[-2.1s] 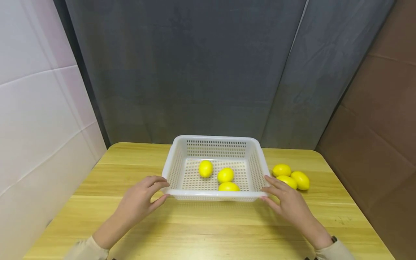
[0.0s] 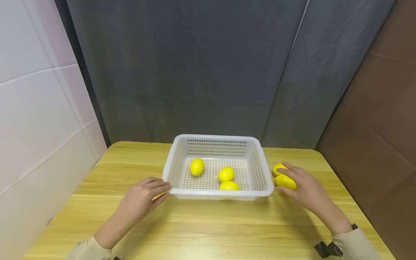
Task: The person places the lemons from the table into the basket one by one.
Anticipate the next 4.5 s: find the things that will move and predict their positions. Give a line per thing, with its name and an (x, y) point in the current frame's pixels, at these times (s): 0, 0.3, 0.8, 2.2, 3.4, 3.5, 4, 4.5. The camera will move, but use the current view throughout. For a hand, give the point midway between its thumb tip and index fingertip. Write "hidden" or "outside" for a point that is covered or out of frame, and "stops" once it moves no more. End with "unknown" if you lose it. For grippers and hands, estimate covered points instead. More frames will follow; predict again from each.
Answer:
right hand: (267, 180) (279, 172) (282, 174) (273, 182) (272, 184) (272, 184) (274, 180) (276, 176)

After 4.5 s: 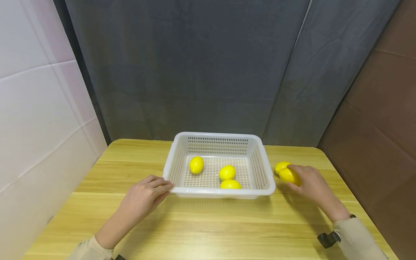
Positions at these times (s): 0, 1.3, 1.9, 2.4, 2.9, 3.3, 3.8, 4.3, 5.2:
yellow lemon: (290, 176) (289, 170) (286, 166) (281, 161) (278, 159) (275, 156) (270, 150) (263, 144) hidden
right hand: (278, 175) (277, 167) (273, 164) (268, 160) (266, 158) (262, 155) (258, 149) (251, 144) unknown

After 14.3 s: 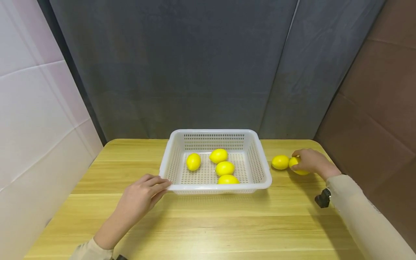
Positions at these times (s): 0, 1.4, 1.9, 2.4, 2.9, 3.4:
yellow lemon: (299, 166) (293, 159) (290, 156) (286, 151) (279, 146) (268, 142)
right hand: (282, 161) (277, 156) (274, 154) (270, 149) (263, 145) (253, 142)

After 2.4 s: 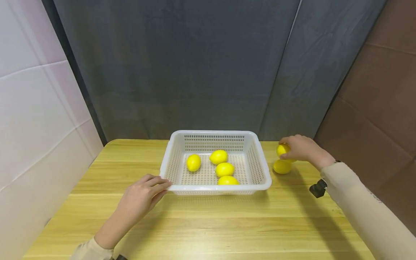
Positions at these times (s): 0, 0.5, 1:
yellow lemon: (285, 152) (278, 147) (268, 143)
right hand: (270, 150) (263, 146) (253, 143)

